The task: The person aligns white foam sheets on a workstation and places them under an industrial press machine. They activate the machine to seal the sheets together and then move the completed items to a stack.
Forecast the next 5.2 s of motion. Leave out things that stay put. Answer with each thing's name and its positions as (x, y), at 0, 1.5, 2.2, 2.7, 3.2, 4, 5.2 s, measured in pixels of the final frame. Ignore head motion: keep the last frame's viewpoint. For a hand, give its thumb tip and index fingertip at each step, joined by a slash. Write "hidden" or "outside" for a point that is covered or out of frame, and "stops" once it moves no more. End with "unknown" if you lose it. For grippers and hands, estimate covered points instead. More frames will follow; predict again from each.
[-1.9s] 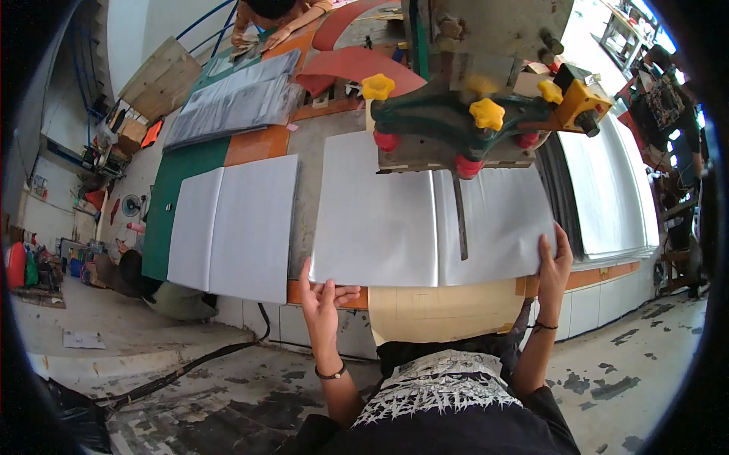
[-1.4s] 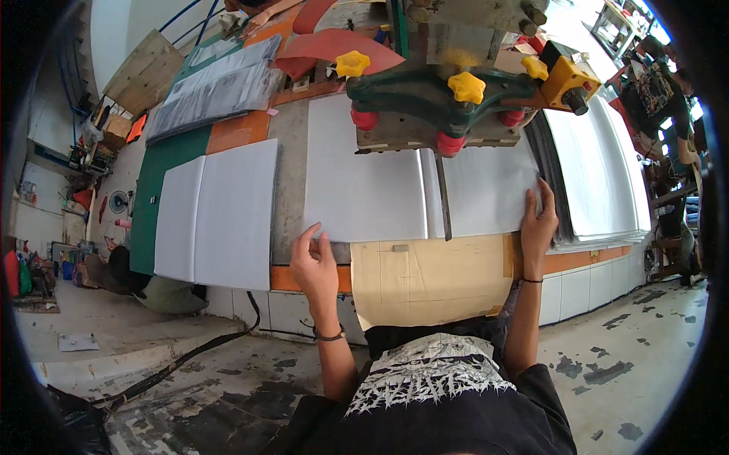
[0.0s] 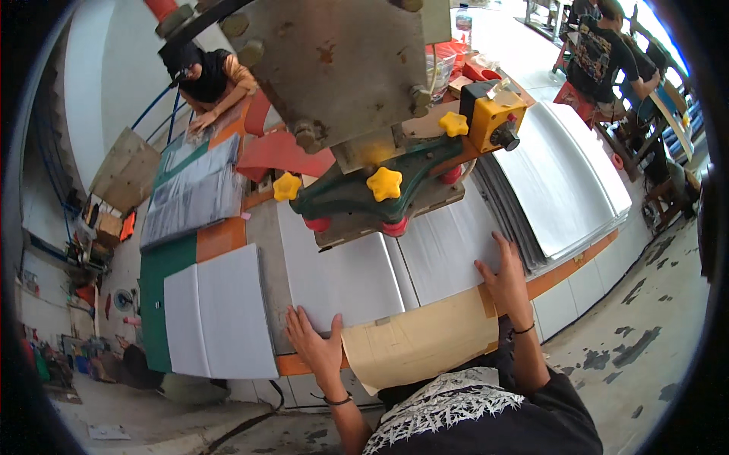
left hand: (338, 317)/(297, 308) (330, 319)/(307, 308) (332, 317)/(307, 307) (334, 317)/(315, 309) (336, 317)/(316, 310) (326, 315)/(302, 307) (291, 310)/(287, 300)
right hand: (481, 262)/(491, 238) (476, 286)/(481, 255) (481, 244)/(506, 222) (495, 243)/(507, 232) (490, 246)/(502, 229) (463, 269)/(478, 232) (465, 276)/(497, 240)

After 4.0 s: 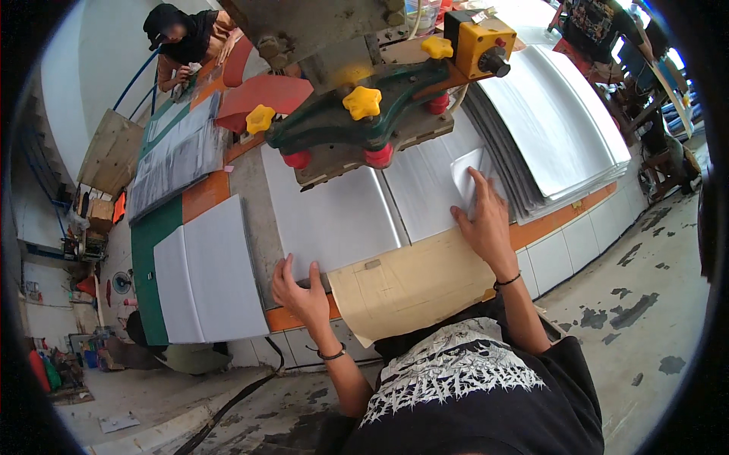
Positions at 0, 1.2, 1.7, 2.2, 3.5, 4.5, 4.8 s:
white folded foam sheet: (380, 184) (366, 195) (372, 185) (382, 183) (389, 188) stops
left hand: (316, 263)/(291, 257) (279, 260)/(275, 250) (292, 257)/(289, 248) (307, 256)/(301, 247) (308, 251)/(291, 246) (303, 252)/(286, 246) (302, 253)/(285, 246)
right hand: (458, 210)/(473, 171) (460, 218)/(493, 181) (473, 192)/(491, 173) (499, 169)/(507, 149) (503, 180)/(511, 167) stops

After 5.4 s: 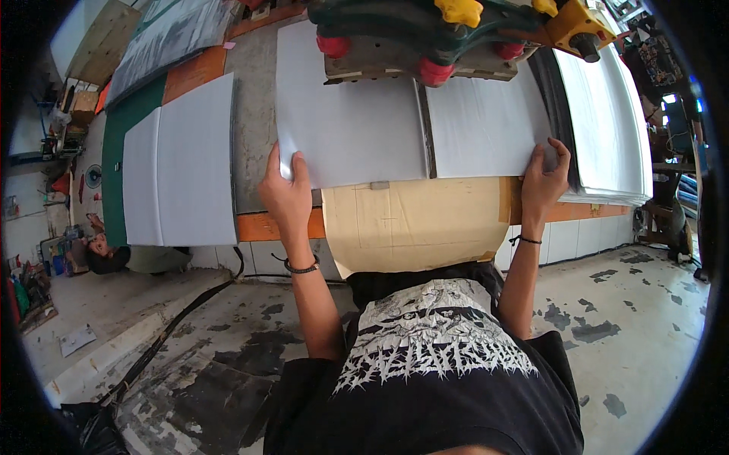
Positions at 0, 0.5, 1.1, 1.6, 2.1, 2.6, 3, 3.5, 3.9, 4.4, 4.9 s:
white folded foam sheet: (423, 109) (426, 110) (421, 108) (424, 107) (427, 104) (425, 95) (425, 96) (424, 96) (422, 93) (427, 89) (427, 96)
left hand: (297, 153)/(281, 141) (297, 154)/(282, 141) (294, 155)/(276, 143) (299, 165)/(290, 148) (302, 163)/(296, 150) (299, 169)/(290, 152) (289, 179)/(280, 156) (284, 171)/(269, 156) (280, 179)/(272, 157) (322, 172)/(308, 159) (390, 186)/(379, 177)
right hand: (541, 145)/(549, 139) (541, 144)/(549, 139) (533, 153)/(544, 142) (531, 158)/(531, 150) (527, 166)/(528, 158) (519, 165)/(518, 157) (519, 166)/(518, 159) (527, 166)/(526, 159) stops

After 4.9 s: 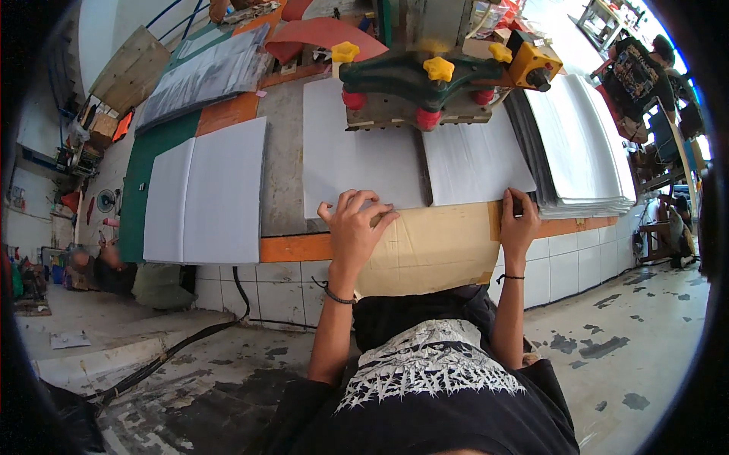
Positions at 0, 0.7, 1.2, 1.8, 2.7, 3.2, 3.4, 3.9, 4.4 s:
left hand: (396, 216)/(386, 209) (327, 204)/(311, 192) (327, 203)/(302, 191) (327, 192)/(307, 192) (317, 202)/(298, 190) (312, 204)/(295, 190) stops
right hand: (508, 193)/(511, 191) (508, 193)/(511, 191) (512, 192)/(515, 188) (514, 192)/(516, 188) (516, 188)/(517, 186) (496, 192)/(503, 180) (493, 191)/(504, 176) (496, 191)/(505, 178) (505, 190)/(508, 182)

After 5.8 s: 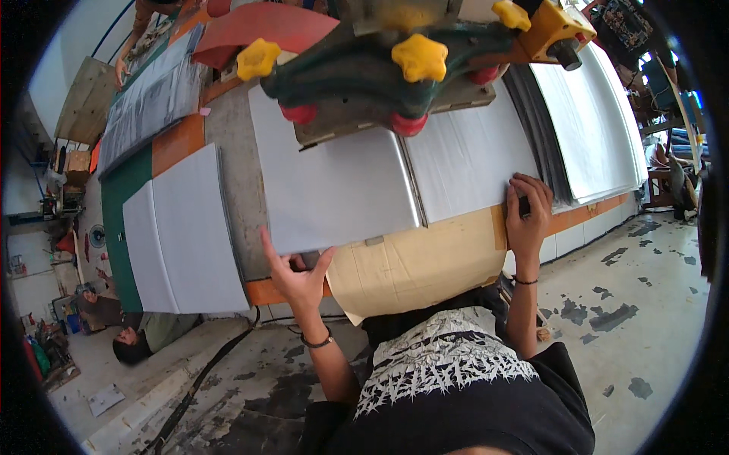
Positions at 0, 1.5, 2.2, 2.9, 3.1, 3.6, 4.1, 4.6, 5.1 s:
white folded foam sheet: (402, 154) (397, 145) (405, 210) (453, 219) (495, 223) (600, 220) (631, 175) (611, 118) (611, 112)
left hand: (327, 245)/(263, 226) (324, 219)/(320, 211) (267, 318)/(252, 291) (343, 306)/(342, 289) (372, 304)/(368, 280) (472, 290)/(467, 263) (543, 239)/(543, 197) (556, 157)/(530, 119) (560, 145)/(523, 103)
right hand: (513, 189)/(515, 183) (458, 200)/(458, 191) (528, 241)/(534, 231) (569, 231)/(565, 215) (607, 215)/(605, 194) (675, 202)/(678, 174) (678, 197)/(680, 179) (631, 174)/(643, 174) (621, 165)/(631, 162)

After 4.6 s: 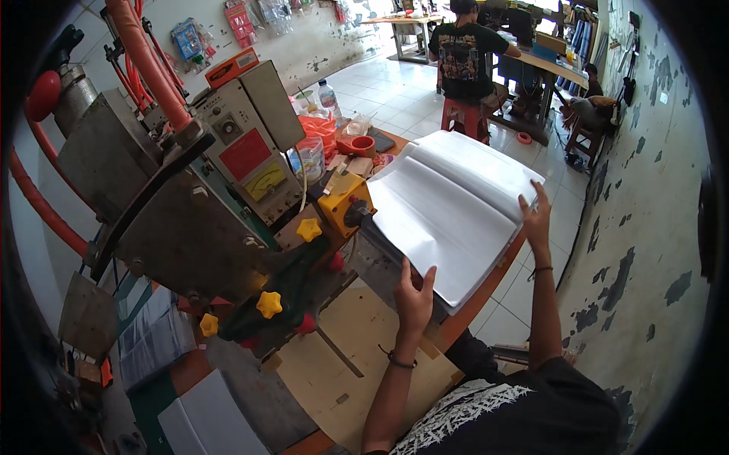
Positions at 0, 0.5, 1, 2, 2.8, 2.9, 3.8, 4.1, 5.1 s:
white folded foam sheet: (458, 196) (455, 189) (458, 188) (414, 248) stops
white folded foam sheet: (205, 423) (205, 423) (205, 423) (207, 440) (231, 440) (260, 440) (292, 428) (313, 400) (335, 335)
left hand: (436, 266)/(408, 254) (435, 255)/(400, 245) (394, 416)/(402, 390) (242, 453)/outside (272, 438)/(275, 445) (309, 430)/(310, 433) outside outside/(271, 451) (306, 402)/(331, 420)
right hand: (522, 197)/(533, 182) (509, 202)/(517, 188) (513, 196)/(519, 184) (486, 288)/(477, 280) (324, 413)/(318, 408) (323, 411)/(322, 409) (376, 398)/(371, 386) (409, 359)/(403, 353) (421, 300)/(424, 302)

